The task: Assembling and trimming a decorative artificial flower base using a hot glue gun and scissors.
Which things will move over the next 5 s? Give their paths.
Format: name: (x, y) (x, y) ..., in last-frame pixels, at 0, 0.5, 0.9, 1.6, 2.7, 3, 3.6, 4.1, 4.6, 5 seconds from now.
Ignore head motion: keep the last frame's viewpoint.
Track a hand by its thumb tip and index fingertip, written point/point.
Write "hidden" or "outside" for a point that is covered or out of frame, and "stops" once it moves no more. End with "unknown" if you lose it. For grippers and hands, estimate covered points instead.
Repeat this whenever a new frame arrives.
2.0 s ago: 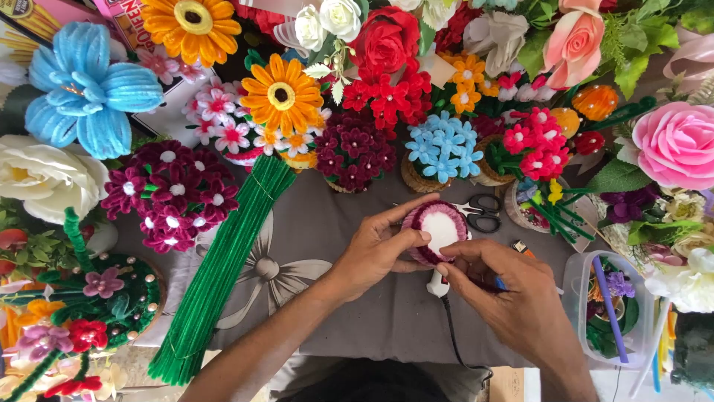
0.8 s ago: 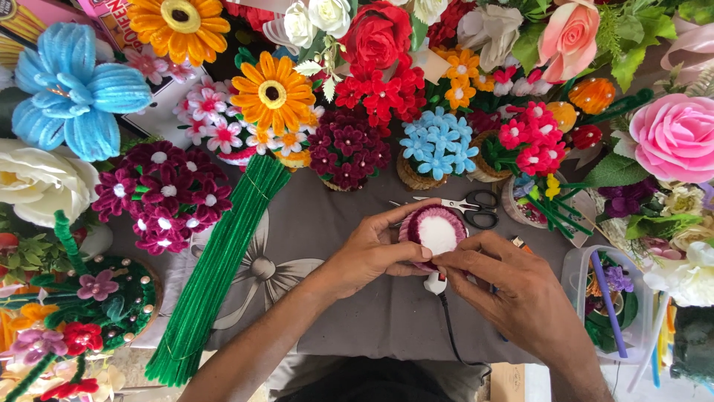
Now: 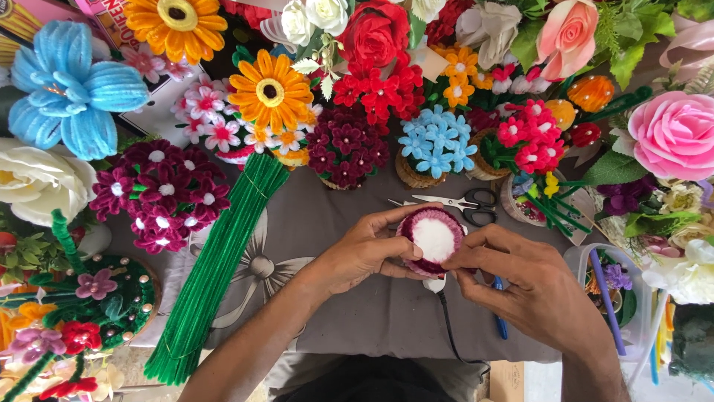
pink pipe-cleaner pot base with maroon trim: (431, 240) (430, 241) (428, 229) (436, 237) (436, 238) (437, 238) (437, 241) (411, 247) stops
left hand: (422, 252)/(436, 211) (430, 267)/(441, 217) (436, 264)/(436, 195) (448, 270)/(439, 196) (449, 270)/(442, 199) (450, 273)/(444, 199) (448, 276)/(447, 203) (446, 249)/(436, 231) (439, 243)/(431, 232) (435, 240)/(429, 229)
right hand: (456, 278)/(444, 266) (455, 278)/(438, 268) (489, 243)/(499, 225) (480, 242)/(479, 243) (471, 248)/(473, 228) (472, 250)/(476, 231) (475, 253)/(478, 234) (447, 274)/(448, 263) (436, 276)/(447, 261) (558, 278)/(563, 282)

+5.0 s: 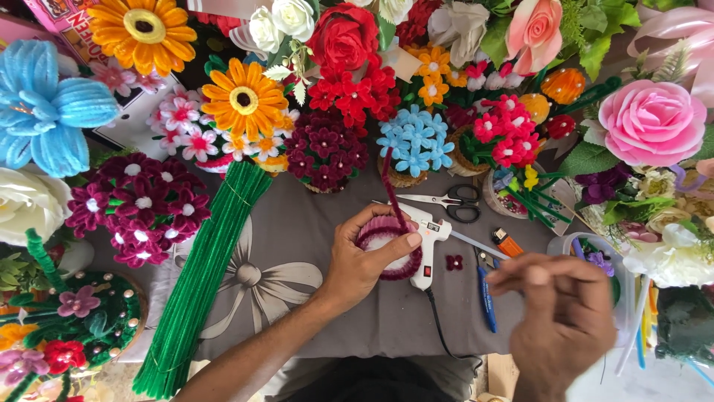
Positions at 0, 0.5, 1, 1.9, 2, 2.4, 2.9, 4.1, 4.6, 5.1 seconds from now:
pink pipe-cleaner pot base with maroon trim: (388, 243) (384, 242) (383, 242) (354, 221) (354, 221) (353, 220) (353, 221) (355, 221) (401, 221) (400, 221)
left hand: (416, 237)/(410, 226) (411, 238)/(406, 224) (408, 233)/(404, 221) (372, 209)/(367, 196) (373, 210)/(368, 197) (374, 208)/(368, 197) (372, 206)/(366, 196) (370, 200)/(366, 193) (373, 208)/(399, 178) (380, 229)/(398, 187)
right hand: (536, 267)/(541, 270) (483, 261)/(462, 267) (433, 261)/(443, 268) (407, 243)/(407, 215) (391, 244)/(394, 218) (388, 233)/(391, 218) (392, 233)/(388, 220) (378, 250)/(390, 215) (428, 243)/(441, 205) (404, 262)/(414, 245)

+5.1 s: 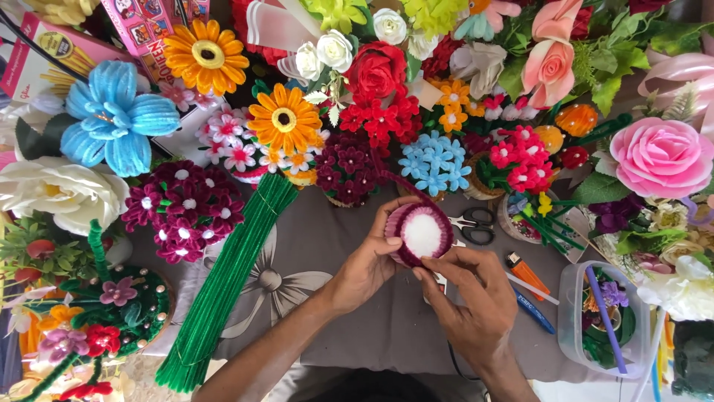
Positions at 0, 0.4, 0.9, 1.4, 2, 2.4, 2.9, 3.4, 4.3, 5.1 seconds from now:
left hand: (400, 240)/(417, 202) (407, 236)/(420, 201) (405, 242)/(413, 199) (412, 246)/(409, 200) (412, 249)/(407, 203) (412, 253)/(408, 205) (400, 239)/(402, 200) (416, 240)/(406, 210) (419, 244)/(411, 208) (394, 223)/(427, 223)
right hand: (420, 273)/(431, 257) (423, 270)/(427, 259) (426, 264)/(430, 255) (427, 261)/(425, 254) (428, 260)/(425, 255) (428, 261)/(424, 260) (438, 262)/(439, 250) (430, 264)/(435, 248) (432, 275)/(448, 254) (430, 269)/(440, 249)

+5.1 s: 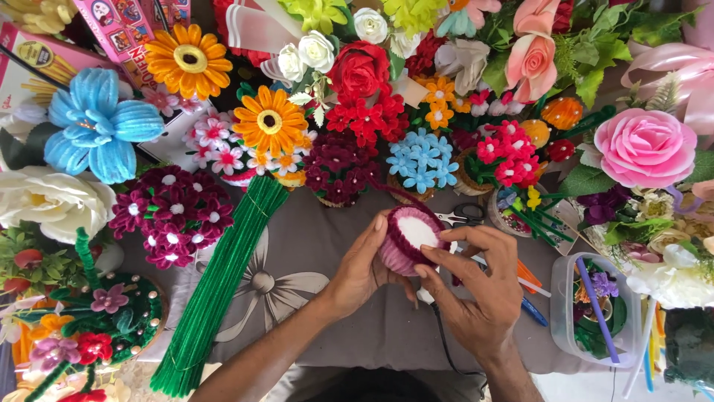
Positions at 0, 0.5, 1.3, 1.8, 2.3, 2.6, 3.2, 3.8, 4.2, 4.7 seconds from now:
pink pipe-cleaner pot base with maroon trim: (412, 239) (411, 246) (411, 274) (412, 278) (413, 279) (408, 273) (410, 276) (397, 253) (398, 251) (404, 226)
left hand: (384, 222)/(417, 222) (386, 230)/(420, 242) (397, 227)/(433, 277) (403, 231)/(434, 268) (407, 233)/(441, 255) (400, 226)/(437, 266) (403, 232)/(435, 261) (381, 211)/(425, 264) (386, 211)/(432, 266) (417, 244)/(418, 214)
right hand: (418, 267)/(427, 247) (414, 281)/(431, 253) (423, 256)/(420, 236) (417, 255)/(419, 244) (418, 254)/(419, 247) (433, 245)/(426, 240) (420, 250)/(423, 247) (435, 267)/(429, 235) (419, 280)/(421, 256) (418, 254)/(426, 235)

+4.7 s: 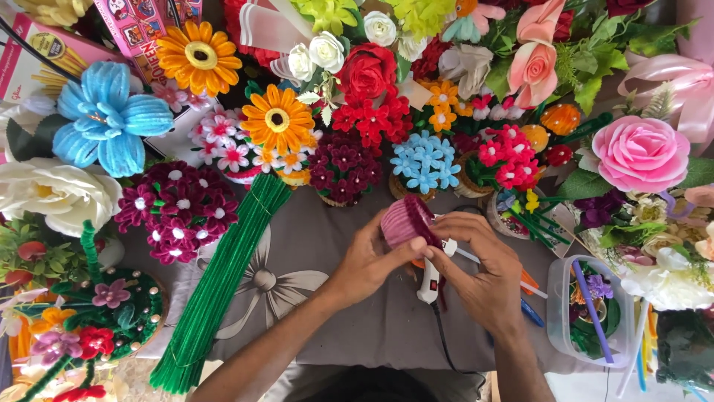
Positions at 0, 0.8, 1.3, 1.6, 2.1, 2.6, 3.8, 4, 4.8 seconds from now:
pink pipe-cleaner pot base with maroon trim: (409, 226) (410, 227) (412, 229) (412, 233) (412, 237) (414, 241) (399, 239) (389, 239) (372, 232)
white hot glue gun: (432, 266) (432, 266) (432, 266) (432, 266) (432, 266) (432, 266) (437, 254) (435, 252) (508, 254)
left hand: (422, 243)/(422, 214) (414, 237)/(419, 206) (417, 238)/(424, 211) (409, 231)/(415, 200) (415, 234)/(425, 208) (416, 234)/(428, 212) (387, 239)/(406, 208) (374, 221)/(401, 209) (359, 208)/(384, 197)
right hand: (424, 252)/(431, 235) (425, 256)/(432, 234) (425, 256)/(429, 227) (435, 263)/(439, 235) (430, 266)/(431, 240) (435, 263)/(428, 242) (423, 277)/(444, 284) (429, 283)/(446, 284) (490, 277)/(499, 258)

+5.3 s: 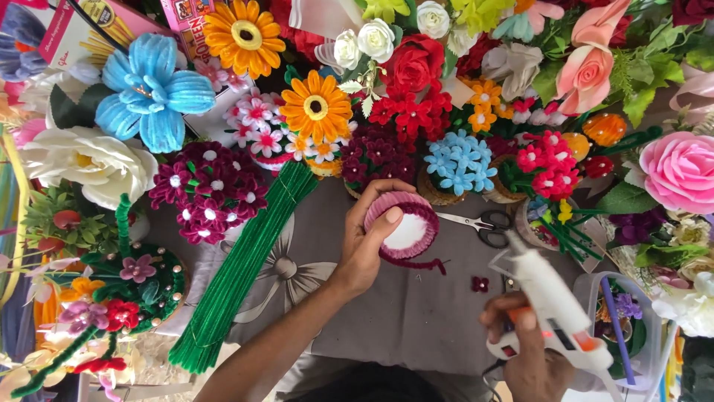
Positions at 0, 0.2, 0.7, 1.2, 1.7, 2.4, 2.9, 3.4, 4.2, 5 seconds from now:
pink pipe-cleaner pot base with maroon trim: (402, 226) (394, 219) (389, 212) (394, 211) (395, 210) (462, 139) (458, 143) (449, 143) stops
white hot glue gun: (551, 304) (514, 307) (465, 299) (461, 294) (463, 291) (540, 265) (510, 236) (505, 239) (495, 236) (495, 234)
left hand: (400, 212)/(412, 193) (386, 204)/(400, 185) (378, 203)/(390, 179) (384, 204)/(393, 178) (384, 204)/(393, 177) (432, 115)/(462, 92) (451, 117)/(468, 101) (438, 116)/(455, 105) stops
right hand: (526, 311)/(494, 312) (506, 321)/(477, 296) (446, 310)/(445, 306) (443, 302)/(458, 306) (444, 298)/(461, 303) (518, 270)/(496, 263) (484, 246)/(477, 244) (477, 246)/(476, 250) (472, 242)/(470, 248) (470, 240)/(473, 250)

